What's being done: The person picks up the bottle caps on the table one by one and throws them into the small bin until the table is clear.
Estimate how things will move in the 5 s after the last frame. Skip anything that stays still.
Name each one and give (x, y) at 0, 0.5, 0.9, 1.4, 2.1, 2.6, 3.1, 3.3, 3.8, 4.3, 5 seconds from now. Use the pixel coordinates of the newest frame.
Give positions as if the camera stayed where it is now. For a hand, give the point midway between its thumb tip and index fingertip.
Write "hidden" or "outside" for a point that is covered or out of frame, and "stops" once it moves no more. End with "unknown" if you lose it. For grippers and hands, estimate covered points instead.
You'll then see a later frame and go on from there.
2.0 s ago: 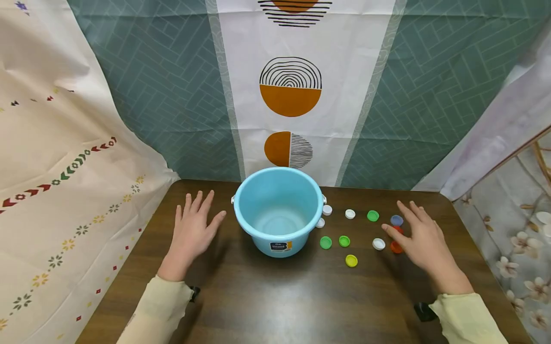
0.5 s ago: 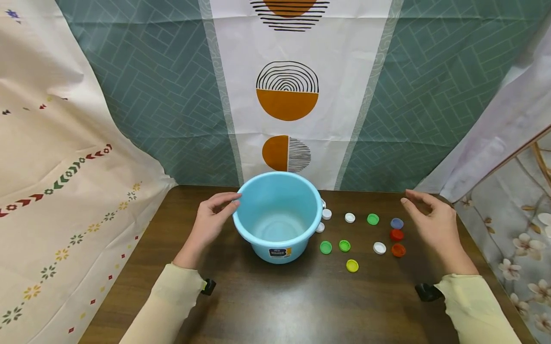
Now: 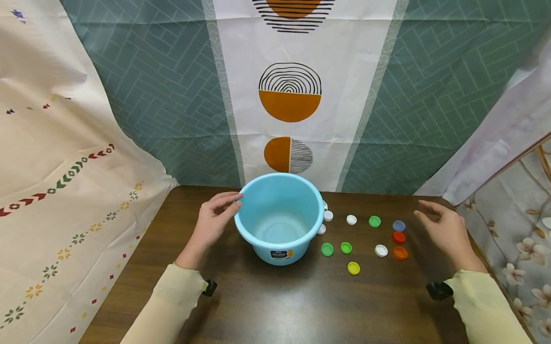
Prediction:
blue bottle cap: (399, 226) (399, 226) (399, 226) (399, 226) (399, 226) (399, 227) (401, 227) (404, 226) (404, 218) (397, 211) (373, 195)
right hand: (417, 206) (411, 223) (405, 228) (401, 231) (398, 231) (397, 230) (399, 232) (402, 230) (402, 220) (394, 213) (369, 198)

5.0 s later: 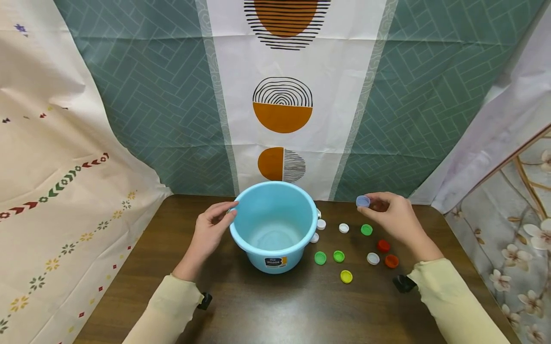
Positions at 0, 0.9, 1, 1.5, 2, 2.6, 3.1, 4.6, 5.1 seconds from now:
blue bottle cap: (363, 202) (317, 202) (313, 201) (295, 201) (279, 205) (266, 209) (258, 235) stops
right hand: (360, 205) (314, 205) (310, 205) (293, 205) (275, 208) (263, 213) (264, 211) (358, 201) (389, 225)

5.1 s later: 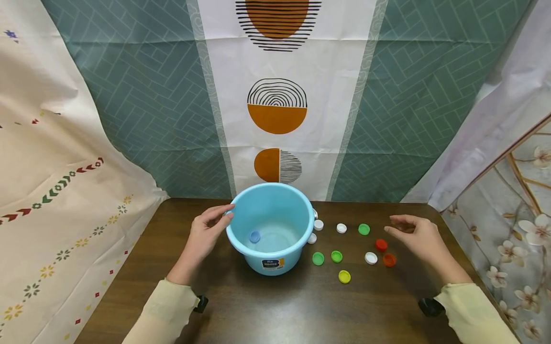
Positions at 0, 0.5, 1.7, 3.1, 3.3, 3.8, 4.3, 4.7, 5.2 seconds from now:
orange bottle cap: (389, 260) (389, 260) (389, 259) (392, 250) (392, 248) (385, 233) (369, 218) (355, 209) (334, 202)
right hand: (386, 224) (395, 249) (387, 262) (390, 254) (389, 251) (383, 237) (366, 223) (353, 214) (332, 208)

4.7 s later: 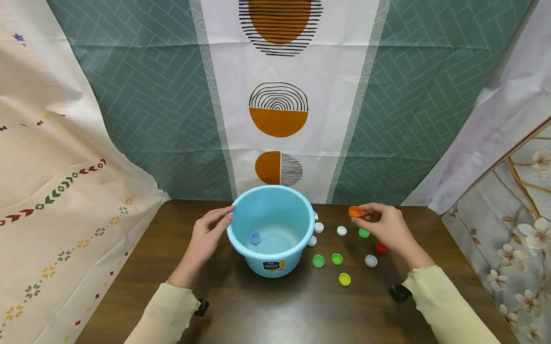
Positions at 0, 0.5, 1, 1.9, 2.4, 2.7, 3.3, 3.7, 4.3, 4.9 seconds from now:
orange bottle cap: (356, 211) (335, 204) (317, 200) (284, 205) (271, 208) (266, 210) (255, 239) hidden hidden hidden
right hand: (353, 217) (333, 210) (314, 204) (281, 209) (269, 213) (265, 215) (263, 214) (270, 210) (294, 203) (335, 207)

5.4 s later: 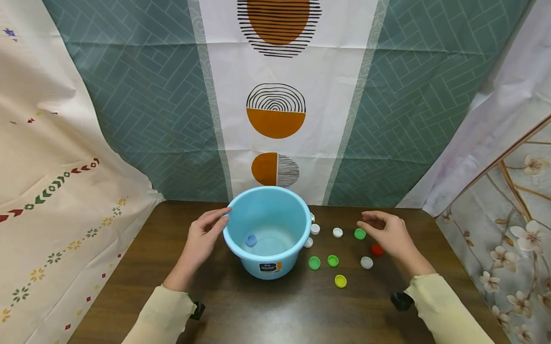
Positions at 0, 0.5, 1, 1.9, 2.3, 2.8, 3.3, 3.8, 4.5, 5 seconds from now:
red bottle cap: (377, 249) (377, 249) (377, 249) (378, 249) (378, 249) (379, 246) (377, 235) (363, 220) (330, 202) (301, 199)
right hand: (358, 220) (371, 235) (368, 252) (373, 248) (375, 252) (377, 251) (374, 238) (358, 224) (324, 207) (296, 204)

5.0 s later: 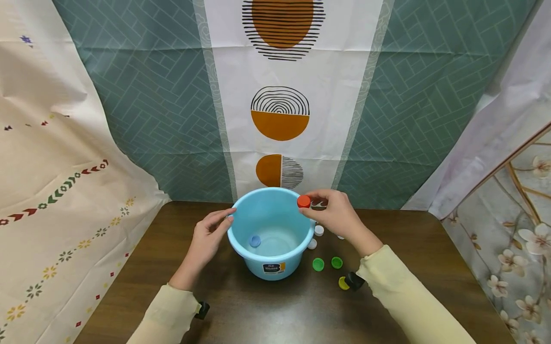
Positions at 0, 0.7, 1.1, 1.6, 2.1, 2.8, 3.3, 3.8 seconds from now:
red bottle cap: (304, 201) (270, 208) (264, 211) (267, 234) stops
right hand: (299, 205) (265, 213) (260, 215) (260, 212) (272, 206) (328, 196) (359, 212) (378, 239)

